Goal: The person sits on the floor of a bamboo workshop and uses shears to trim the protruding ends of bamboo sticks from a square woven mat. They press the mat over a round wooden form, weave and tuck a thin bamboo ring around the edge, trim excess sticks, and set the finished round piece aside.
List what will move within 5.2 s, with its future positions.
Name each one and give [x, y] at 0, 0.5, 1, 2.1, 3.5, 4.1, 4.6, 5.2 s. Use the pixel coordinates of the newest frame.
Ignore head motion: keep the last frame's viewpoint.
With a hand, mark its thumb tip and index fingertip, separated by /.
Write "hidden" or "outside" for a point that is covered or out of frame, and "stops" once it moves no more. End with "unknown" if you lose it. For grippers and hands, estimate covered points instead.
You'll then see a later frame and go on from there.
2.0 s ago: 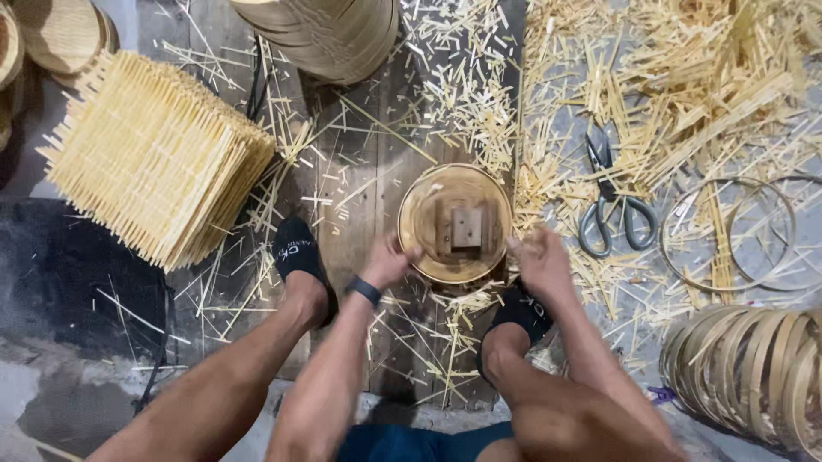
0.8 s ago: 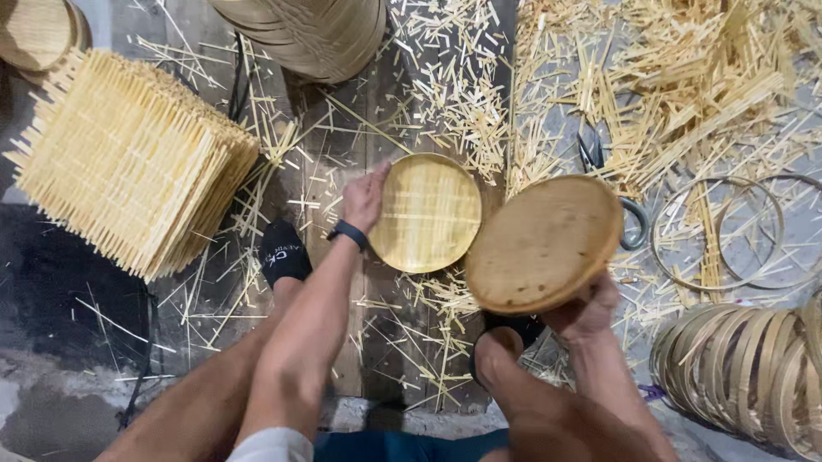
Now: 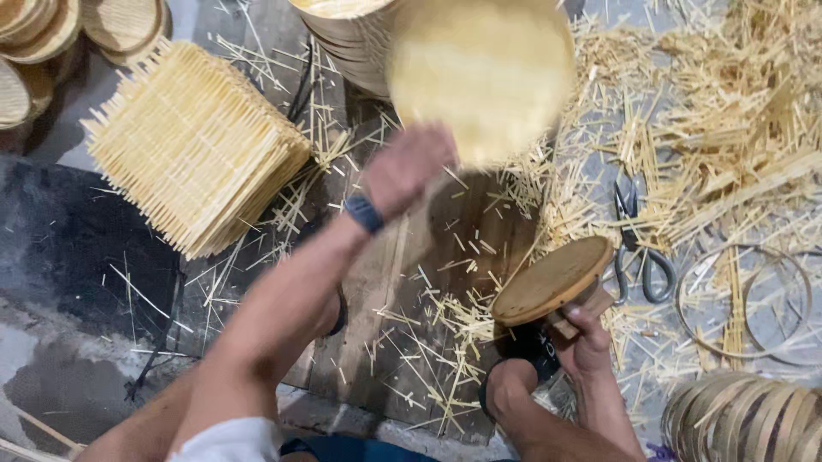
round wooden form with handle: [554, 282] [555, 282] [495, 232] [476, 227] hidden hidden hidden hidden
round woven bamboo tray: [479, 73] outside outside stops
woven bamboo mat: [186, 145] [186, 145] [186, 145] [330, 169] [476, 230] stops
thin bamboo ring: [744, 302] [744, 302] [744, 302] [744, 302] [665, 287] [505, 262] [479, 227] [473, 233]
left hand: [427, 159]/[450, 154] [351, 23]/[363, 9] [443, 209]/[447, 207] [338, 207]/[339, 206] [465, 174]/[472, 179] [431, 203]/[437, 225] [413, 204]/[412, 201] [418, 221]/[412, 213]
right hand: [572, 308]/[562, 283] [572, 310]/[565, 284] [560, 248]/[530, 233] [560, 262]/[539, 260] [676, 318]/[665, 307] [623, 235]/[592, 256] [545, 237]/[554, 228] [530, 237]/[535, 231]

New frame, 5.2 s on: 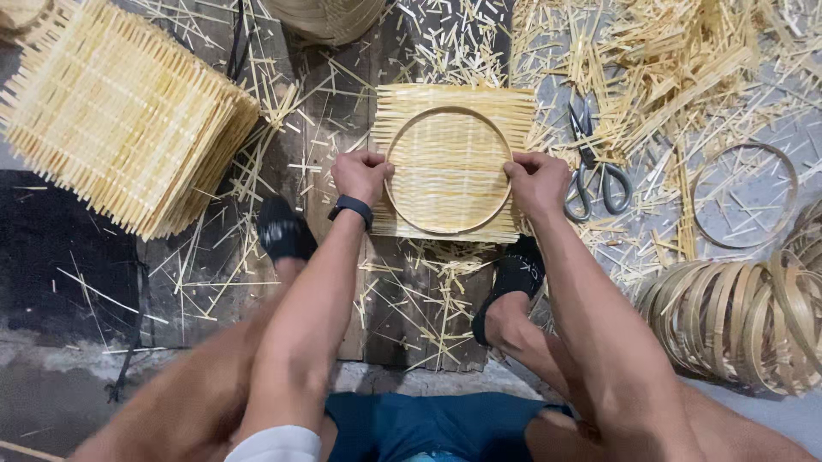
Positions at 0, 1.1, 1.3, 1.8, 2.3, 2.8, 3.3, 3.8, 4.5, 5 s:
round wooden form with handle: hidden hidden hidden hidden hidden hidden [473, 187] [448, 181] [455, 171] [446, 178]
woven bamboo mat: [450, 164] [452, 147] [463, 140] [450, 154] [447, 164] [448, 166] [484, 170] [450, 180] [458, 167] [448, 175]
thin bamboo ring: [448, 171] [449, 165] [456, 151] [450, 150] [448, 163] [449, 164] [484, 173] [451, 180] [459, 166] [448, 173]
black metal shears: [588, 158] [588, 158] [588, 158] [588, 158] [588, 158] [588, 158] [588, 158] [578, 185] [589, 167] [510, 216]
left hand: [389, 167]/[381, 159] [438, 112]/[436, 98] [442, 98]/[444, 97] [444, 84]/[442, 92] [449, 95]/[431, 115] [438, 93]/[424, 119] [455, 181]/[451, 170] [477, 196]/[413, 140] [477, 205]/[459, 137] [472, 213]/[455, 143]
right hand: [509, 163]/[513, 156] [441, 208]/[464, 153] [410, 223]/[415, 172] [463, 93]/[465, 85] [485, 102]/[485, 129] [484, 103]/[486, 130] [629, 209]/[644, 211] [578, 217]/[577, 210] [567, 184]/[576, 195] [488, 211]/[499, 225]

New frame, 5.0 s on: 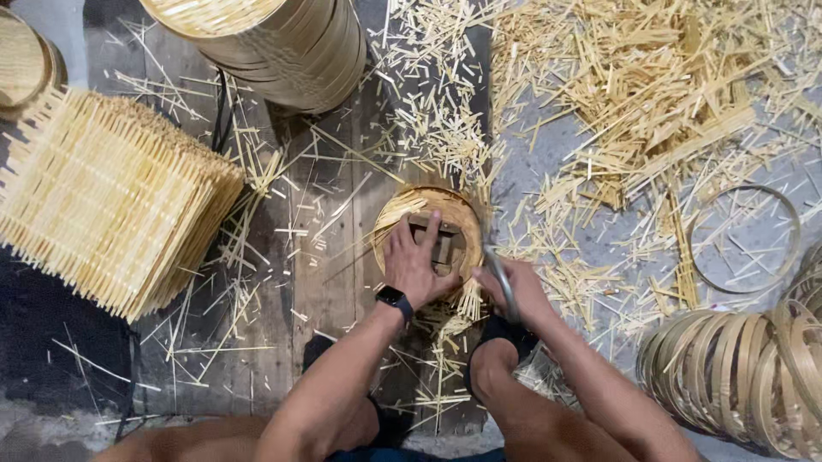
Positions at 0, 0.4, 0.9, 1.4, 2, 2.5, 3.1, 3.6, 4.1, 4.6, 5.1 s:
round wooden form with handle: [430, 241] [437, 243] [447, 245] [442, 244] [445, 242] [441, 242] [438, 237] [436, 239] [428, 238] stops
woven bamboo mat: [430, 241] [437, 243] [447, 245] [442, 244] [445, 242] [441, 242] [438, 237] [436, 239] [428, 238] stops
thin bamboo ring: [430, 241] [437, 243] [447, 245] [442, 244] [445, 242] [441, 242] [438, 237] [436, 239] [428, 238] stops
black metal shears: [498, 276] [530, 265] [516, 238] [518, 231] [505, 218] [515, 220] [501, 210] [507, 220] [505, 215] [506, 217] [483, 204]
left hand: [459, 275]/[437, 208] [470, 259]/[439, 207] [476, 276]/[455, 214] [452, 289]/[462, 222] [478, 266]/[458, 214] [454, 282]/[471, 229] [469, 250]/[429, 203] [450, 274]/[453, 211] [461, 248]/[439, 199] [457, 256]/[442, 200] [438, 284]/[459, 233]
right hand: [473, 276]/[487, 288] [516, 281]/[546, 275] [525, 259]/[553, 244] [530, 246]/[545, 238] [532, 237]/[547, 222] [536, 237]/[547, 223] [516, 236]/[543, 231] [524, 224]/[537, 217] [522, 229]/[535, 218] [510, 225]/[533, 214] [505, 224]/[525, 204]

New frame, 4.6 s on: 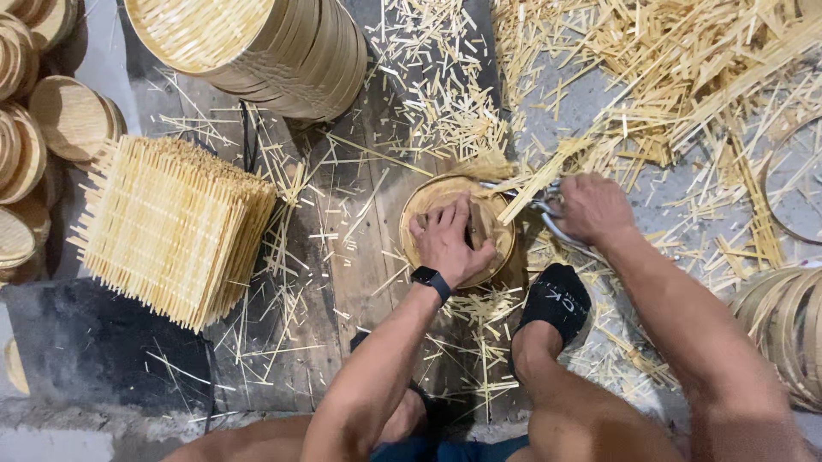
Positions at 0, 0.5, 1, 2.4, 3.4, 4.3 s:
round wooden form with handle: [457, 231] [459, 235] [458, 238] [477, 231] [491, 213] [600, 197]
woven bamboo mat: [457, 231] [459, 235] [457, 236] [478, 231] [481, 196] [419, 205]
thin bamboo ring: [457, 231] [459, 235] [458, 237] [477, 231] [482, 195] [421, 205]
black metal shears: [539, 199] [511, 189] [624, 162] [607, 173] stops
left hand: [490, 246]/[468, 191] [474, 277]/[490, 223] [439, 192]/[423, 179] [416, 231]/[426, 228] [439, 210]/[442, 192] [461, 227]/[445, 200]
right hand: [546, 206]/[572, 191] [540, 206]/[560, 182] [602, 210]/[622, 200] [530, 245]/[525, 254] [479, 260]/[503, 188] [607, 236]/[653, 184]

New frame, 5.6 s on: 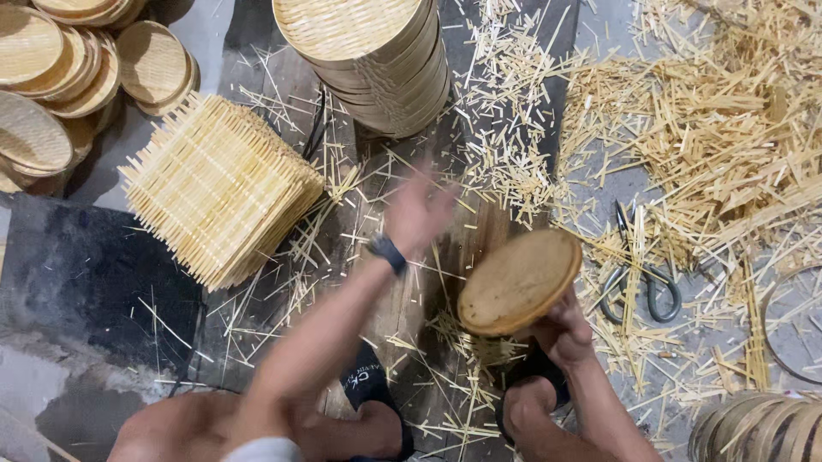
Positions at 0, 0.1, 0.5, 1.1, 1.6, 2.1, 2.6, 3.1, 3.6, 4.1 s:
round wooden form with handle: [519, 282] [510, 266] [492, 241] [490, 239] [490, 239] hidden hidden hidden hidden hidden
woven bamboo mat: [212, 187] [212, 187] [212, 187] [214, 181] [336, 200] [499, 250] [487, 252] stops
thin bamboo ring: [799, 321] [799, 321] [799, 321] [799, 321] [799, 321] [799, 321] [799, 321] outside [815, 306] [571, 436]
left hand: [452, 189]/[427, 161] [467, 232]/[465, 232] [373, 209]/[370, 181] [248, 222]/[237, 212] [325, 244]/[320, 241] [460, 297]/[465, 280] [423, 250]/[414, 239] [371, 248]/[346, 229] [490, 229]/[490, 214] [497, 276]/[521, 279]
right hand: [553, 311]/[543, 266] [553, 287]/[532, 257] [535, 286]/[523, 291] [543, 298]/[534, 304] [547, 299]/[535, 302] [544, 271]/[550, 264] [537, 275]/[549, 266] [762, 367]/[773, 355] [753, 362]/[740, 352] [627, 346]/[651, 300]

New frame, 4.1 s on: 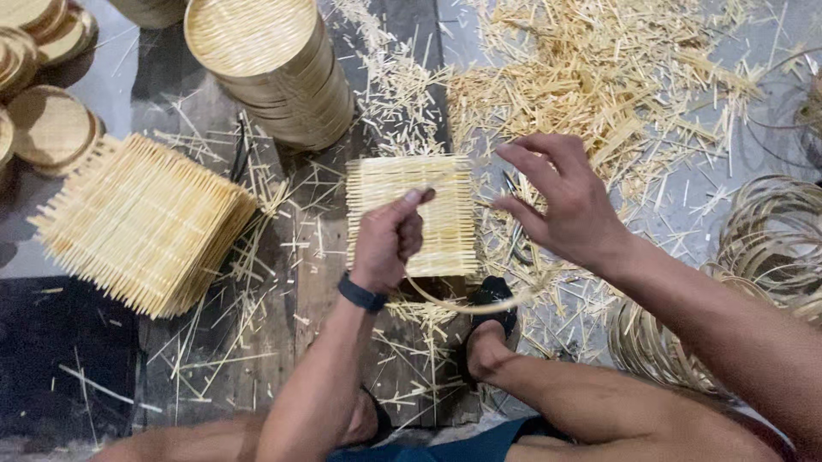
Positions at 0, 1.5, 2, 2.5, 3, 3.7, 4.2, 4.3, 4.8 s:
thin bamboo ring: [469, 237] [387, 233] [401, 209] [405, 214] [402, 210] [401, 189] [398, 178] [400, 179] [401, 169]
left hand: [413, 195]/[433, 199] [341, 190]/[353, 206] [362, 221]/[356, 214] [365, 228]/[357, 223] [366, 229]/[362, 225] [407, 176]/[407, 172] [407, 175]/[406, 177] stops
right hand: [502, 203]/[503, 162] [486, 190]/[470, 197] [461, 212]/[465, 200] [460, 211]/[463, 205] [461, 211]/[465, 206] [396, 270]/[399, 224] [392, 279]/[388, 237] [393, 279]/[388, 236] [422, 174]/[419, 174]

